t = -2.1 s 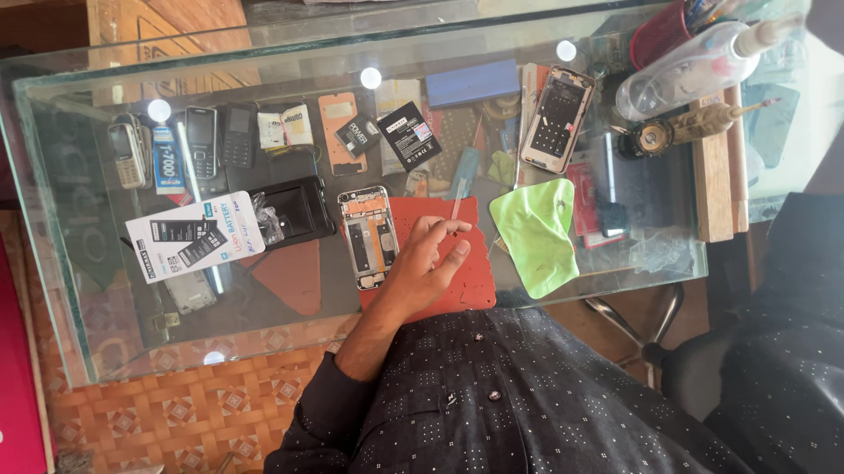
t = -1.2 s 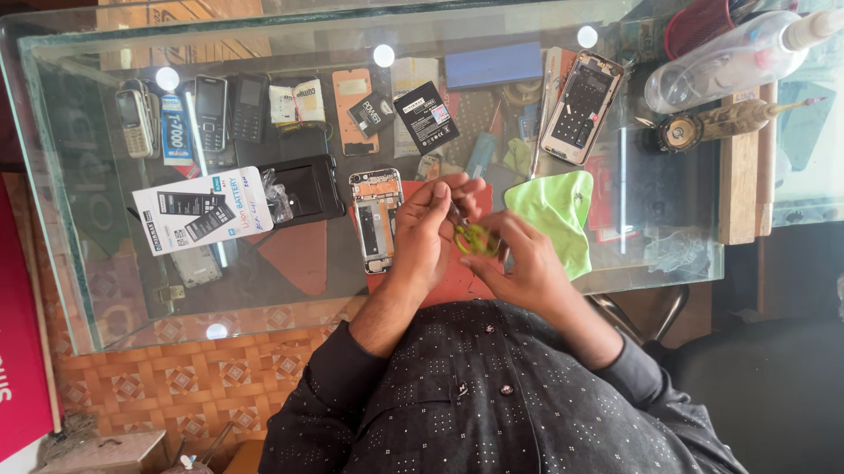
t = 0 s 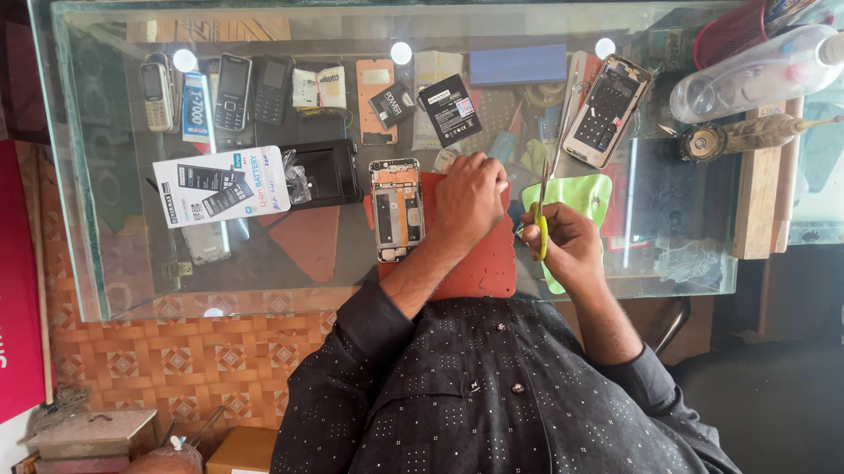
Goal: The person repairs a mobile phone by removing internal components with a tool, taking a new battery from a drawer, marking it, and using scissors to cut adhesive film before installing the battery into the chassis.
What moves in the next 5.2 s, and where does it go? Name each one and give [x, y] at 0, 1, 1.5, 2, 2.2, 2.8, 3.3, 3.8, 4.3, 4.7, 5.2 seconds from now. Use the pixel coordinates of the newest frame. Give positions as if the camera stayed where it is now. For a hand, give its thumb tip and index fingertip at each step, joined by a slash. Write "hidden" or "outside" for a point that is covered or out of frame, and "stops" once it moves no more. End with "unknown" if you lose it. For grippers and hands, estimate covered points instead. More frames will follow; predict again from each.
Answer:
green-handled scissors: [541, 217] [543, 225] [525, 264] [530, 258] [529, 258] [529, 257] [541, 252] [535, 224] [672, 192] stops
thin adhesive strip: hidden hidden [513, 231] [519, 229] [520, 228] [515, 225] [537, 239] [532, 223] [522, 224] [517, 223] [508, 241]
left hand: [504, 183]/[499, 180] [477, 210]/[465, 194] [501, 224]/[488, 204] [511, 225]/[496, 207] [510, 222]/[495, 206] [502, 216]/[489, 203] [530, 234]/[525, 236] [522, 224]/[527, 220] [491, 211]/[508, 206] [491, 225]/[488, 206] [457, 227]/[459, 219]
right hand: [528, 225]/[529, 219] [519, 232]/[527, 226] [507, 277]/[519, 275] [515, 269]/[523, 280] [515, 269]/[523, 283] [511, 268]/[521, 283] [524, 259]/[540, 255] [542, 245]/[551, 227] [684, 215]/[686, 206] [562, 242]/[564, 225] [521, 229]/[516, 238]

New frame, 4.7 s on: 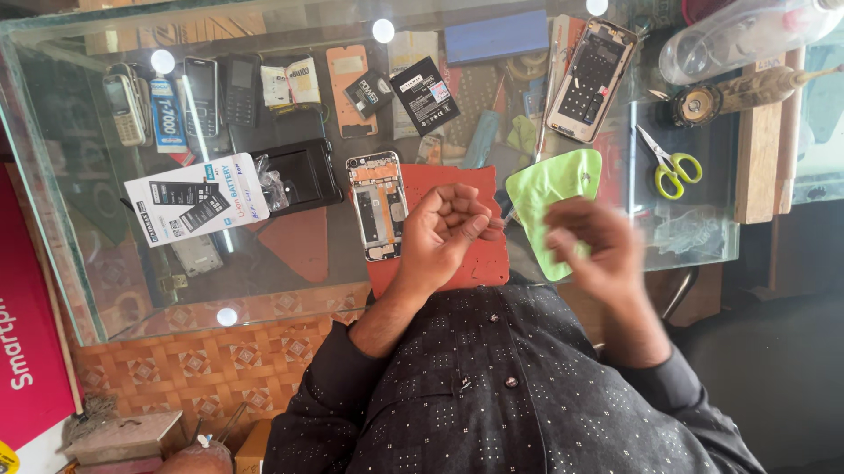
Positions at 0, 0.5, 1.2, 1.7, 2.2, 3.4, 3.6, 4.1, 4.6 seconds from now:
open phone chassis with copper shielding: [378, 205] [378, 205] [400, 208] [401, 208] [443, 203] stops
green microfiber cloth: [554, 195] [554, 195] [567, 194] [575, 177] [576, 192] stops
thin adhesive strip: [505, 215] [498, 234] [520, 217] hidden hidden [482, 246] [486, 247] [485, 244] [464, 237]
left hand: [479, 218]/[475, 197] [444, 223]/[445, 214] [386, 213]/[377, 198] [386, 211]/[377, 213] [435, 219]/[424, 213] [456, 238]/[475, 245] [468, 247]/[479, 249] [472, 250]/[481, 248] [433, 248]/[431, 251]
right hand: [555, 229]/[556, 211] [511, 220]/[507, 228] [536, 226]/[532, 210] [544, 210]/[550, 195] [549, 217]/[544, 208] [504, 251]/[501, 244] [503, 252]/[497, 243] [493, 246]/[488, 235] [490, 218]/[484, 221]

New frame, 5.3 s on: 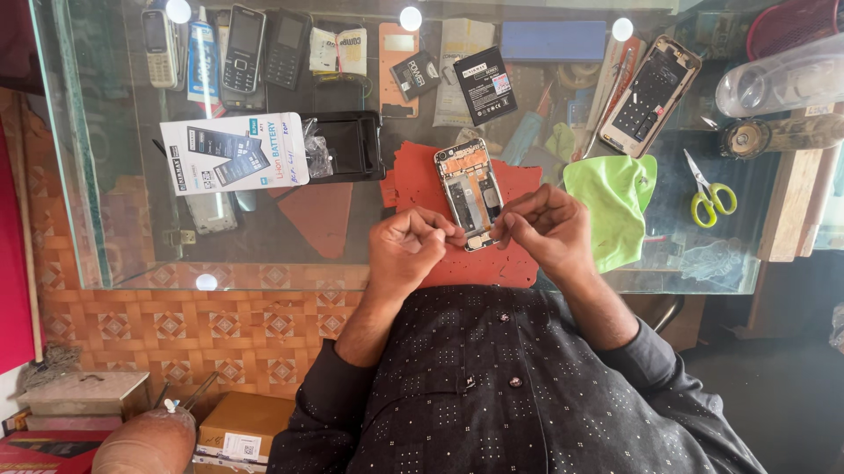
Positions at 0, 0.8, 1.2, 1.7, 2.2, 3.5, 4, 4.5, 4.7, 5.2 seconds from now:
thin adhesive strip: [475, 232] [508, 236] [511, 239] [496, 242] [480, 230] hidden [452, 204] hidden hidden hidden
left hand: [441, 231]/[437, 241] [497, 238]/[509, 230] [502, 242]/[512, 229] [481, 233]/[481, 236] [459, 213]/[460, 215] [468, 223]/[437, 211] [463, 219]/[438, 209] [465, 228]/[437, 211] stops
right hand: [510, 215]/[514, 213] [523, 244]/[523, 239] [522, 245]/[522, 243] [513, 245]/[513, 244] [498, 242]/[504, 229] [475, 209]/[463, 190] [462, 202]/[464, 174] [466, 214]/[485, 194] [463, 209]/[487, 189] [472, 204]/[471, 192]

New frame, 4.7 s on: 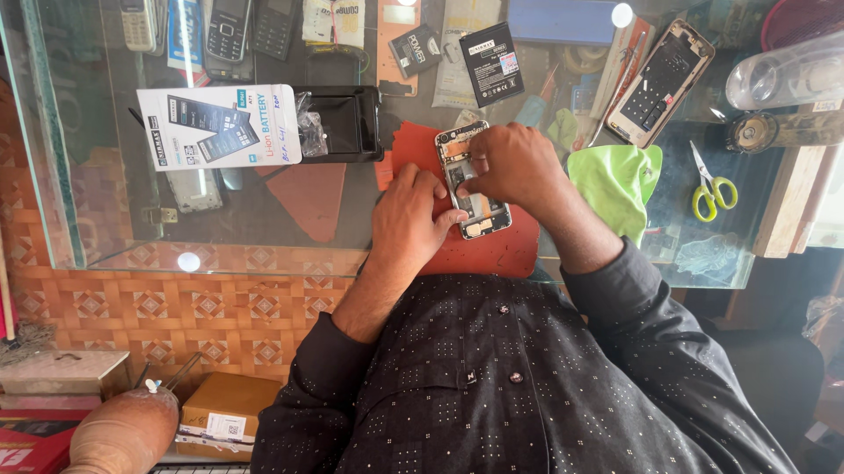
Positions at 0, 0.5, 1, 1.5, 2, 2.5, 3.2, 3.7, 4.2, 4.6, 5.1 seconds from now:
left hand: [466, 217]/[436, 196] [467, 216]/[438, 194] [468, 218]/[437, 197] [467, 217]/[436, 197] [465, 216]/[437, 197] [465, 216]/[437, 197] [461, 194]/[439, 190] stops
right hand: [463, 196]/[489, 176] [474, 191]/[474, 178] [474, 195]/[477, 185] [474, 201]/[473, 193] [475, 211]/[469, 200] [473, 206]/[477, 197] [473, 205]/[482, 200] [479, 208]/[483, 205] [474, 209]/[474, 199] [498, 242]/[497, 236] [486, 231]/[486, 221]

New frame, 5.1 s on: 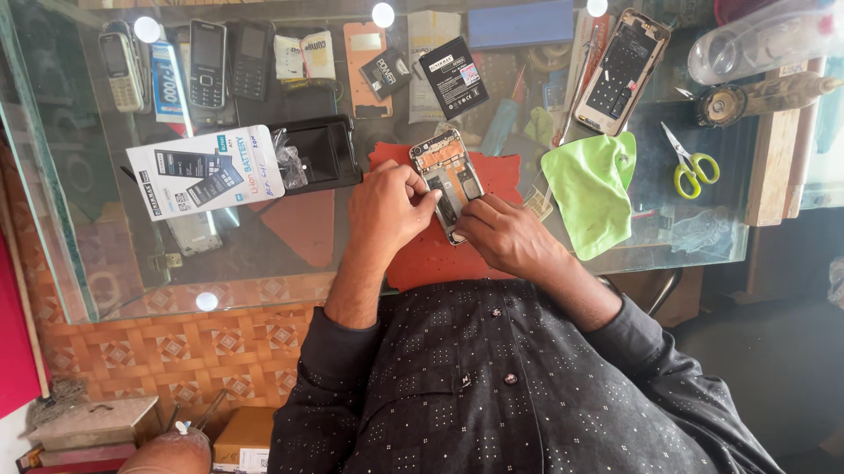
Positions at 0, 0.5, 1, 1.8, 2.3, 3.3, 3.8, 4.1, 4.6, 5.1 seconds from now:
green microfiber cloth: [591, 190] [591, 190] [591, 190] [591, 190] [591, 190] [591, 190] [591, 190] [591, 190] [591, 173] [585, 168]
left hand: [437, 195]/[419, 197] [443, 189]/[418, 196] [432, 177]/[412, 193] [433, 177]/[413, 194] [433, 178]/[411, 194] [432, 179]/[411, 195] [402, 186]/[408, 201] [519, 265]/[533, 257] [527, 269]/[539, 251] [526, 272]/[523, 262]
right hand: [464, 235]/[463, 225] [464, 231]/[472, 220] [465, 235]/[468, 222] [454, 227]/[475, 223] [457, 224]/[474, 221] [464, 227]/[474, 224] [710, 151]/[720, 161] [617, 188]/[629, 155] [545, 204]/[557, 181] [544, 208]/[560, 199]

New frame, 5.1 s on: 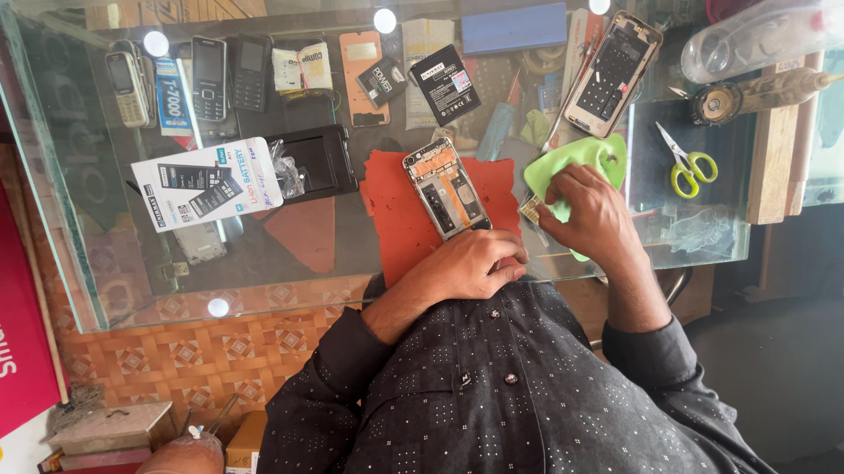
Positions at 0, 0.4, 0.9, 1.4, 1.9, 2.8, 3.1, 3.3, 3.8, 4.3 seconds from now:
green microfiber cloth: [578, 169] [572, 177] [572, 185] stops
thin adhesive strip: hidden [546, 199] [516, 229] [500, 232] [496, 229] [475, 203] [475, 225] [470, 235] [486, 241] [481, 247]
left hand: [522, 275]/[520, 265] [523, 260]/[520, 249] [510, 232]/[511, 231] [483, 227]/[496, 236] [482, 231]/[490, 234] [375, 231]/[371, 237] [403, 226]/[392, 234] [451, 233]/[467, 236] [476, 251]/[489, 246] [472, 253]/[486, 250]
right hand: [539, 210]/[555, 200] [557, 200]/[561, 193] [523, 228]/[519, 224] [515, 235]/[516, 231] [502, 233]/[503, 220] [485, 192]/[485, 190] [497, 196]/[489, 207] [485, 232]/[474, 229] [490, 240]/[494, 231] [482, 248]/[494, 244]

